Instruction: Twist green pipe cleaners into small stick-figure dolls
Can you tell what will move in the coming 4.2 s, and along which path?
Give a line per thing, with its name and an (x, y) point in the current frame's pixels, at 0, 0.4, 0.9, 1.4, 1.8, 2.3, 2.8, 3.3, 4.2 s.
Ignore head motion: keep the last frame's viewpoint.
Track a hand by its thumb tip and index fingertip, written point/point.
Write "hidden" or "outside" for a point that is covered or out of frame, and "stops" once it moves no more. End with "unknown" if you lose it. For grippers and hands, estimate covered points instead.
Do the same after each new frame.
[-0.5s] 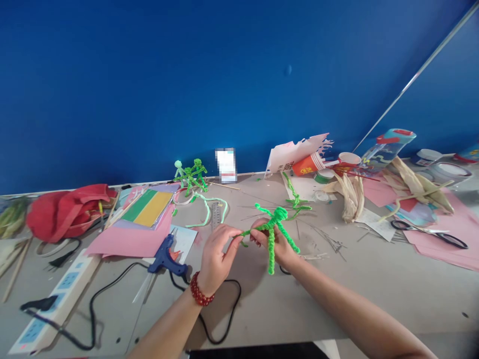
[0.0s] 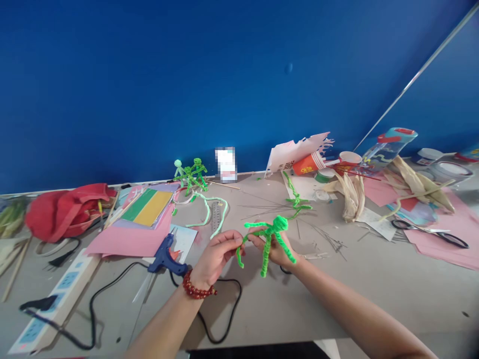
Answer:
left hand: (243, 238)/(240, 247) (242, 235)/(238, 246) (245, 238)/(245, 239) (240, 243)/(249, 232) (241, 241)/(245, 235) (241, 243)/(247, 242) (244, 238)/(241, 240) (241, 233)/(235, 244) (241, 240)/(248, 231)

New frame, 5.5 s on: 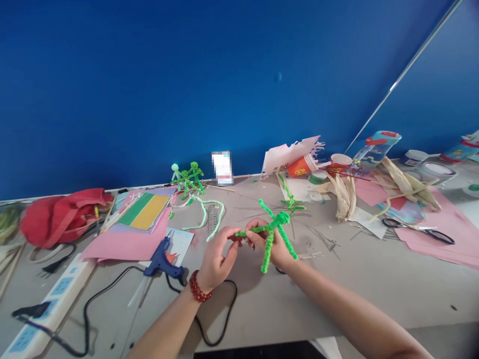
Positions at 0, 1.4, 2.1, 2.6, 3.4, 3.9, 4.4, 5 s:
left hand: (236, 243)/(242, 232) (239, 236)/(239, 238) (235, 241)/(234, 230) (235, 240)/(242, 230) (236, 237)/(236, 242) (234, 237)/(240, 235) (233, 240)/(240, 233) (239, 241)/(238, 238)

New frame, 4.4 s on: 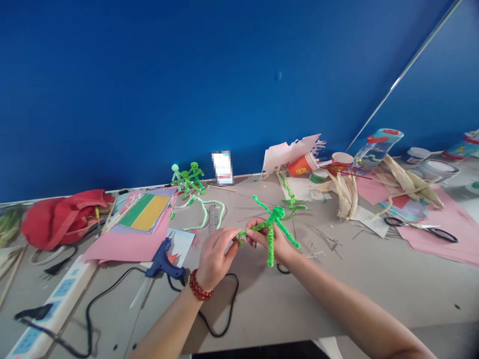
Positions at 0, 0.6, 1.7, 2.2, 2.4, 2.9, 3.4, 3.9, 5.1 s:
green pipe cleaner stick-figure doll: (270, 222) (273, 228) (275, 229) (273, 232) (274, 228) (275, 228) (275, 233) (273, 235) (276, 228)
left hand: (234, 241)/(241, 233) (240, 242)/(239, 238) (236, 242)/(243, 242) (235, 238)/(236, 244) (236, 239)/(236, 236) (235, 239)/(240, 235) (237, 235)/(237, 240) (236, 235)/(234, 242) (236, 242)/(244, 234)

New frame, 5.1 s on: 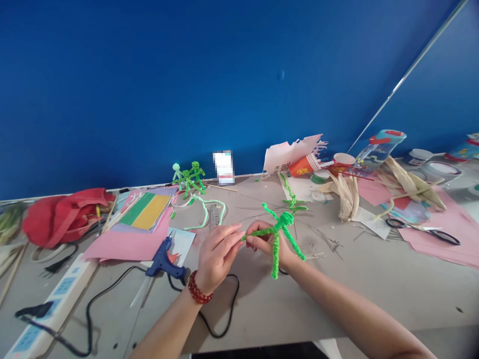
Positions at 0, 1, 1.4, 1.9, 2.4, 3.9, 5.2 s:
left hand: (237, 242)/(245, 234) (239, 239)/(239, 244) (237, 243)/(245, 233) (237, 244)/(249, 236) (239, 243)/(243, 237) (233, 242)/(246, 235) (238, 238)/(239, 235)

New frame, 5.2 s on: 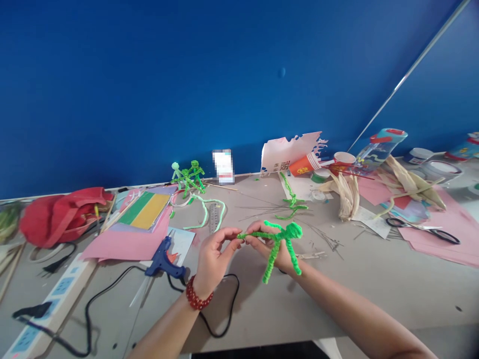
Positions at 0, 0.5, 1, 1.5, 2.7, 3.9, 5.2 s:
green pipe cleaner stick-figure doll: (280, 235) (279, 237) (278, 229) (274, 227) (250, 216) (250, 224) (233, 229)
right hand: (246, 237)/(246, 240) (246, 237)/(246, 240) (246, 238)/(247, 238) (247, 235)/(249, 235) (260, 229)/(252, 225) (252, 227)/(253, 231) (242, 238)/(246, 251)

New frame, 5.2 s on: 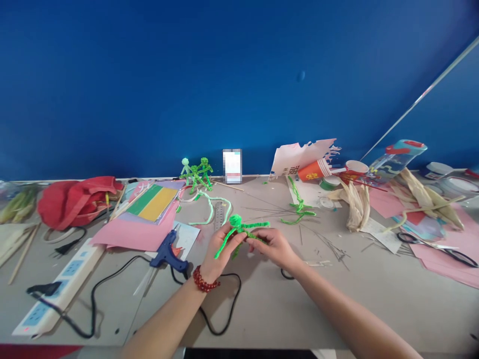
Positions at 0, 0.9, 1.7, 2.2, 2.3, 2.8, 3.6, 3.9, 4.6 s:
green pipe cleaner stick-figure doll: (239, 228) (235, 228) (232, 223) (252, 234) (250, 235) (254, 232) (251, 233) (251, 234) (254, 231)
right hand: (248, 239)/(250, 252) (249, 237)/(246, 247) (249, 236)/(248, 246) (255, 234)/(254, 233) (254, 237)/(253, 235) stops

